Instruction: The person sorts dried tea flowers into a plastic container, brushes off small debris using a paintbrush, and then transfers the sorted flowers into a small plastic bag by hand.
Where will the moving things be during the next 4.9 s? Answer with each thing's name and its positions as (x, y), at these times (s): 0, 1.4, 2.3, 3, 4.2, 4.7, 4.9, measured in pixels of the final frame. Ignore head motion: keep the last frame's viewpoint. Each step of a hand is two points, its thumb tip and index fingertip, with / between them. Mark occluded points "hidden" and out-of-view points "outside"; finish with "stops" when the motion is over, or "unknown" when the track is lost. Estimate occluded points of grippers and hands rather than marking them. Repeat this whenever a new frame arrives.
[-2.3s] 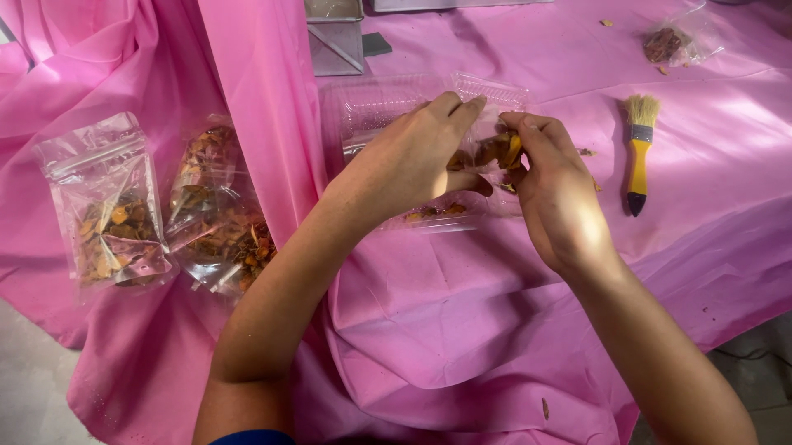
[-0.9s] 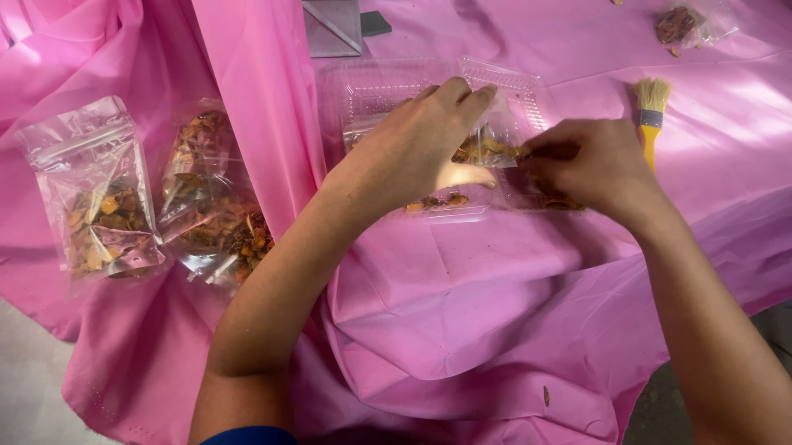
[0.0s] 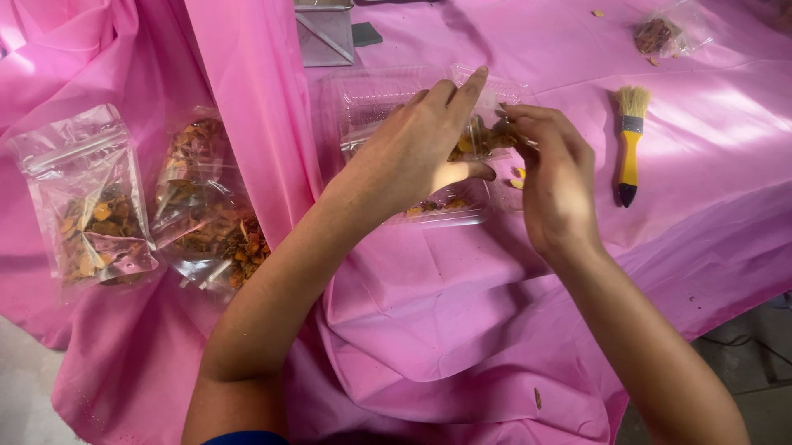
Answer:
small clear zip bag: (445, 136) (444, 144) (437, 139) (438, 143) (435, 137) (441, 23) (434, 65)
bunch of dried tea flowers: (505, 131) (543, 189) (525, 184) (526, 136) (500, 138) (537, 179) (537, 179)
left hand: (496, 174)/(481, 71) (429, 146)/(497, 110) (418, 142)/(490, 104) (495, 190)/(495, 94) (499, 186)/(491, 96) (489, 71)/outside (487, 61)/outside
right hand: (523, 125)/(509, 115) (577, 201)/(550, 181) (520, 203)/(516, 189) (504, 151)/(512, 126) (576, 89)/(536, 56) (569, 171)/(544, 150) (553, 190)/(530, 161)

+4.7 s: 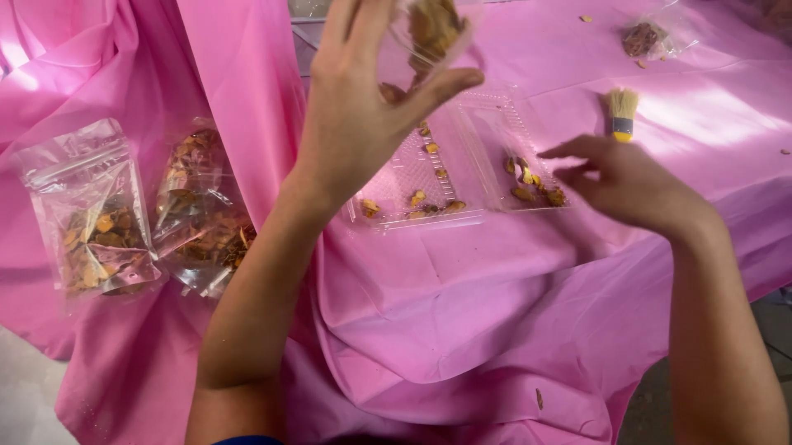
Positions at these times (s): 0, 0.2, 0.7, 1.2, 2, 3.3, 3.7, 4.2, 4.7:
small clear zip bag: (431, 35) (425, 75) (445, 153) (446, 155) (438, 159) (455, 125) (458, 105) (474, 150) (504, 192)
bunch of dried tea flowers: (532, 183) (532, 183) (540, 191) (526, 180) (521, 188) (509, 101) (476, 100) (458, 180) (497, 211)
left hand: (478, 79)/outside (476, 71)/outside (474, 196)/(497, 119) (481, 194)/(496, 120) (482, 201)/(494, 125) (516, 168)/(484, 66) (512, 129)/(474, 27) (471, 76)/(536, 58) (532, 133)/(511, 139)
right hand: (561, 172)/(537, 153) (547, 192)/(524, 164) (576, 211)/(539, 183) (544, 181)/(529, 157) (513, 203)/(508, 192) (517, 103)/(500, 93) (554, 63)/(555, 49) (574, 94)/(556, 42) (544, 154)/(550, 127)

